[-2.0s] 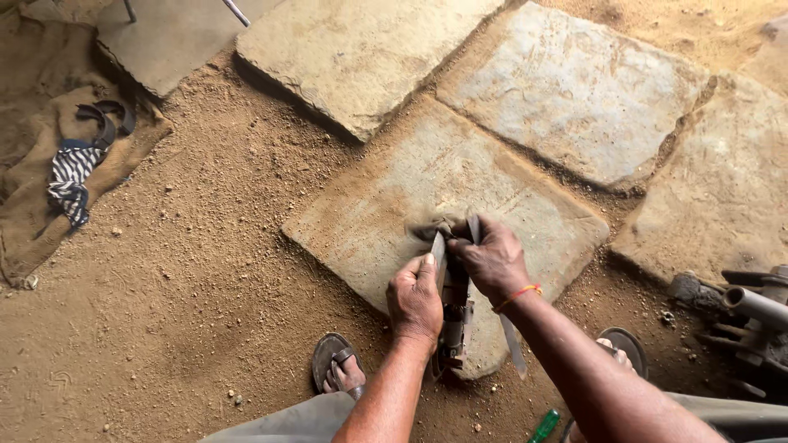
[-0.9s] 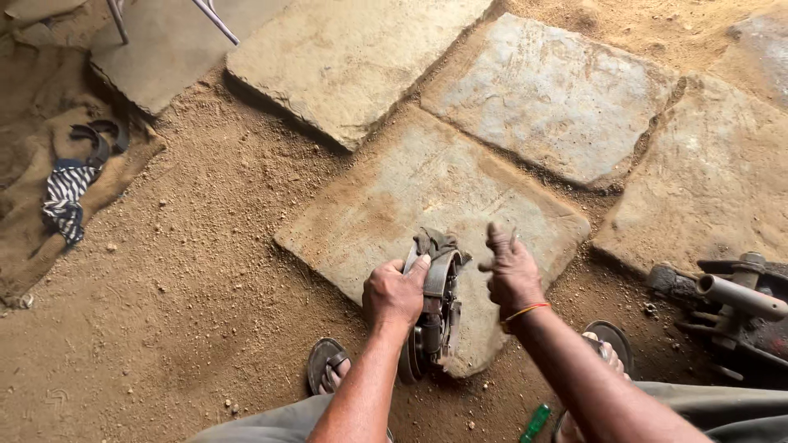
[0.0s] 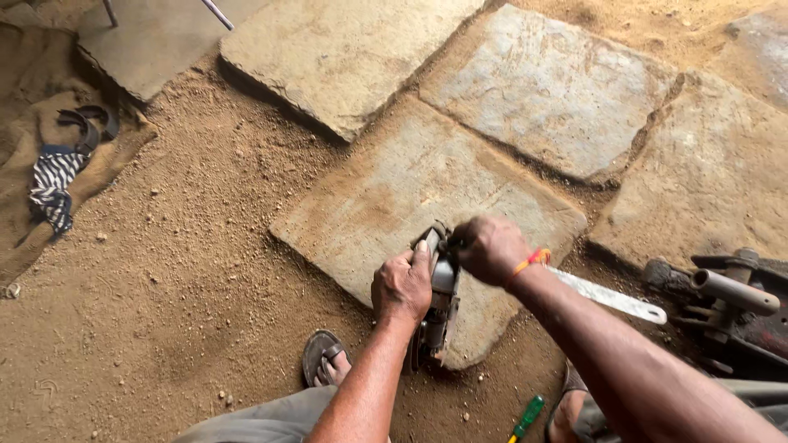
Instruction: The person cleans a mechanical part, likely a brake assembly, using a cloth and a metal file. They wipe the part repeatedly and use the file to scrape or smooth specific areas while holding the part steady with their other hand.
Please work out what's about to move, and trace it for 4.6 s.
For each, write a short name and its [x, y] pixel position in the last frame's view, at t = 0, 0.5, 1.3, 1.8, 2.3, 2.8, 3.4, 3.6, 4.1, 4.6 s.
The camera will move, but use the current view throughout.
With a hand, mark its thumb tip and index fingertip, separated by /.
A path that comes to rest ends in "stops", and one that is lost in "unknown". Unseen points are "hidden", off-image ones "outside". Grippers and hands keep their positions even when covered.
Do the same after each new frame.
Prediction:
dirty grey rag: [443, 235] [440, 239] [436, 231] [438, 235] [440, 230] [438, 225] [433, 225] [440, 220] [463, 221] [456, 232]
long flat metal file blade: [569, 283] [581, 301] [568, 265] [571, 253] [570, 253] [562, 249] [559, 277] [563, 251] [578, 262] [560, 253]
left hand: [424, 242]/[425, 266] [424, 243]/[425, 260] [416, 241]/[419, 276] [418, 238]/[422, 255] [420, 233]/[427, 260] [414, 225]/[421, 241] [411, 223]/[419, 243] [417, 227]/[425, 255] [413, 240]/[424, 272] [406, 238]/[406, 276]
right hand: [446, 250]/[451, 248] [450, 257]/[453, 249] [445, 242]/[454, 238] [452, 256]/[444, 256] [454, 249]/[448, 251] [442, 257]/[441, 252] [435, 296]/[428, 285] [445, 247]/[440, 239] [459, 239]/[470, 238] [441, 248]/[443, 240]

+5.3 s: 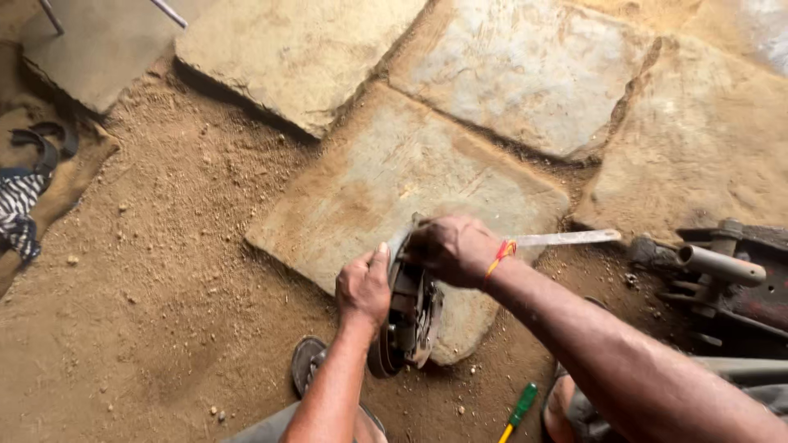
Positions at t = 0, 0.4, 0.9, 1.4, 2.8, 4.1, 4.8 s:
metal drum brake assembly: [409, 302] [413, 302] [406, 304] [443, 312] [417, 325] [417, 271] [415, 268]
dirty grey rag: [421, 234] [424, 233] [410, 263] [479, 316] [434, 289] stops
long flat metal file blade: [536, 240] [540, 272] [546, 309] [551, 345] [509, 355] [583, 304] [556, 286]
left hand: [378, 246]/[390, 276] [397, 253]/[397, 276] [371, 251]/[378, 286] [443, 279]/[413, 273] [431, 278]/[425, 274] [393, 242]/[402, 237] [397, 238]/[407, 237]
right hand: [407, 257]/[417, 253] [434, 241]/[440, 235] [439, 215]/[435, 215] [510, 234]/[502, 242] [491, 283]/[491, 280] [428, 222]/[427, 208] [428, 234]/[422, 222]

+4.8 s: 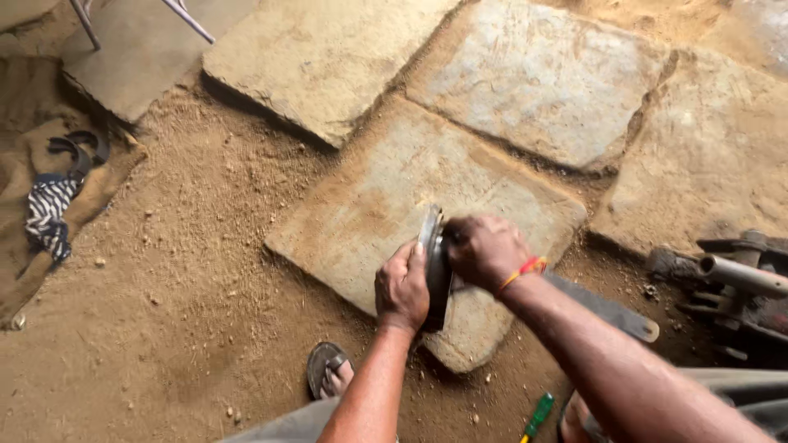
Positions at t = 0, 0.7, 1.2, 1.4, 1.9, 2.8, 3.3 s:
metal drum brake assembly: [433, 273] [433, 274] [434, 276] [434, 276] [433, 276] [429, 286] [436, 295]
long flat metal file blade: [576, 294] [576, 284] [581, 284] [577, 287] [581, 276] [571, 283] [579, 314]
left hand: [415, 242]/[426, 242] [415, 245]/[422, 244] [417, 244]/[423, 249] [416, 244]/[420, 242] [414, 251]/[424, 251] [408, 259]/[414, 252] [412, 249]/[414, 241]
right hand: [447, 240]/[441, 227] [453, 233]/[452, 230] [443, 242]/[442, 233] [445, 245]/[442, 238] [448, 233]/[457, 236] [445, 247]/[441, 239] [447, 262]/[437, 246]

